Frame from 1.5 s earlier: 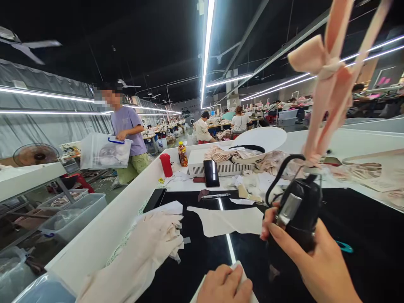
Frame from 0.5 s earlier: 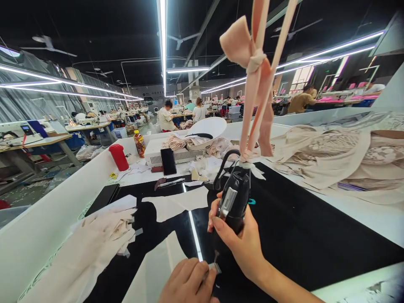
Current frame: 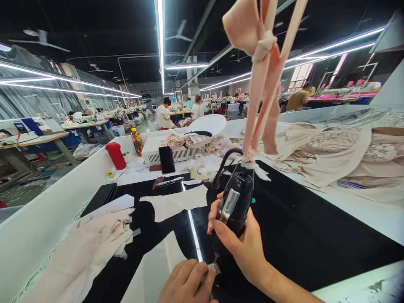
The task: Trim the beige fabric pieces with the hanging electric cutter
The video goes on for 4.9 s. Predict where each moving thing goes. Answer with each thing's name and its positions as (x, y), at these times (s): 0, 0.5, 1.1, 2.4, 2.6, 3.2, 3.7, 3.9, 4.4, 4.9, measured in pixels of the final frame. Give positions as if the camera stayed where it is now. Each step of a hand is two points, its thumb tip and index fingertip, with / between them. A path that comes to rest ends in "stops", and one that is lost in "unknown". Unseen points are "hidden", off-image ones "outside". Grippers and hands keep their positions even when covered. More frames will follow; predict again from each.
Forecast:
black electric fabric cutter: (234, 210) (232, 206) (232, 206) (239, 210) (238, 211) (245, 211) (246, 214) (246, 213) (246, 213) (234, 211)
left hand: outside/(214, 271) (217, 298)/(208, 269) (214, 300)/(209, 268) (211, 297)/(210, 269) (208, 288)/(210, 267) (197, 274)/(203, 274) (202, 282)/(203, 279) (204, 287)/(203, 281) (198, 281)/(203, 282) (203, 283)/(206, 280)
right hand: (210, 217)/(219, 207) (209, 215)/(217, 206) (209, 215)/(218, 207) (214, 219)/(222, 210) (215, 217)/(222, 210) (219, 219)/(228, 208) (220, 219)/(228, 216) (222, 219)/(229, 211) (222, 219)/(229, 209) (212, 214)/(221, 202)

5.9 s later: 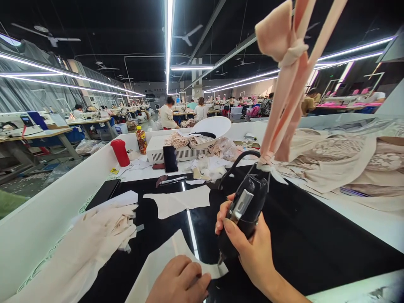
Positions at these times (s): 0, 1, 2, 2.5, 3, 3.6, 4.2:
black electric fabric cutter: (245, 210) (243, 217) (252, 219) (249, 203) (240, 189) (227, 187) (224, 190)
beige fabric piece: (172, 267) (170, 267) (170, 267) (186, 263) (194, 262) stops
left hand: (205, 279)/(209, 276) (201, 276)/(210, 278) (202, 278)/(210, 280) (176, 273)/(180, 267) (187, 272)/(197, 266) (209, 280)/(206, 243) (210, 286)/(200, 255)
right hand: (222, 214)/(229, 205) (220, 223)/(226, 213) (226, 221)/(234, 215) (228, 207)/(235, 199) (221, 198)/(228, 192) (211, 197)/(218, 193) (208, 201)/(216, 196)

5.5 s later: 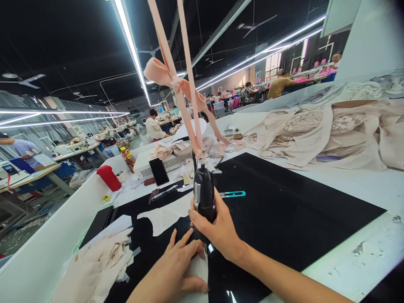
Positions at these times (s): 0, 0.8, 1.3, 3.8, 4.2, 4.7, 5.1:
black electric fabric cutter: (204, 195) (203, 206) (205, 214) hidden (187, 202) (181, 204) (181, 204)
beige fabric piece: (194, 276) (190, 287) (190, 298) (192, 282) (187, 279) (193, 278) (193, 280)
left hand: (208, 296)/(204, 265) (210, 301)/(210, 259) (209, 297)/(214, 239) (182, 274)/(190, 266) (175, 275)/(187, 265) (179, 277)/(190, 267) (181, 278)/(191, 266)
right hand: (190, 211)/(198, 204) (190, 218)/(194, 210) (188, 226)/(193, 218) unknown

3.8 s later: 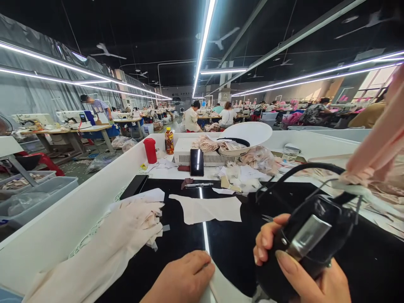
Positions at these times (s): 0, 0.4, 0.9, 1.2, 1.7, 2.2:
black electric fabric cutter: hidden (250, 209) (243, 207) (241, 207) (252, 216) (259, 218)
left hand: (207, 273)/(215, 270) (207, 273)/(214, 268) (202, 273)/(214, 270) (204, 275)/(214, 269) (209, 289)/(215, 273) (212, 281)/(217, 277)

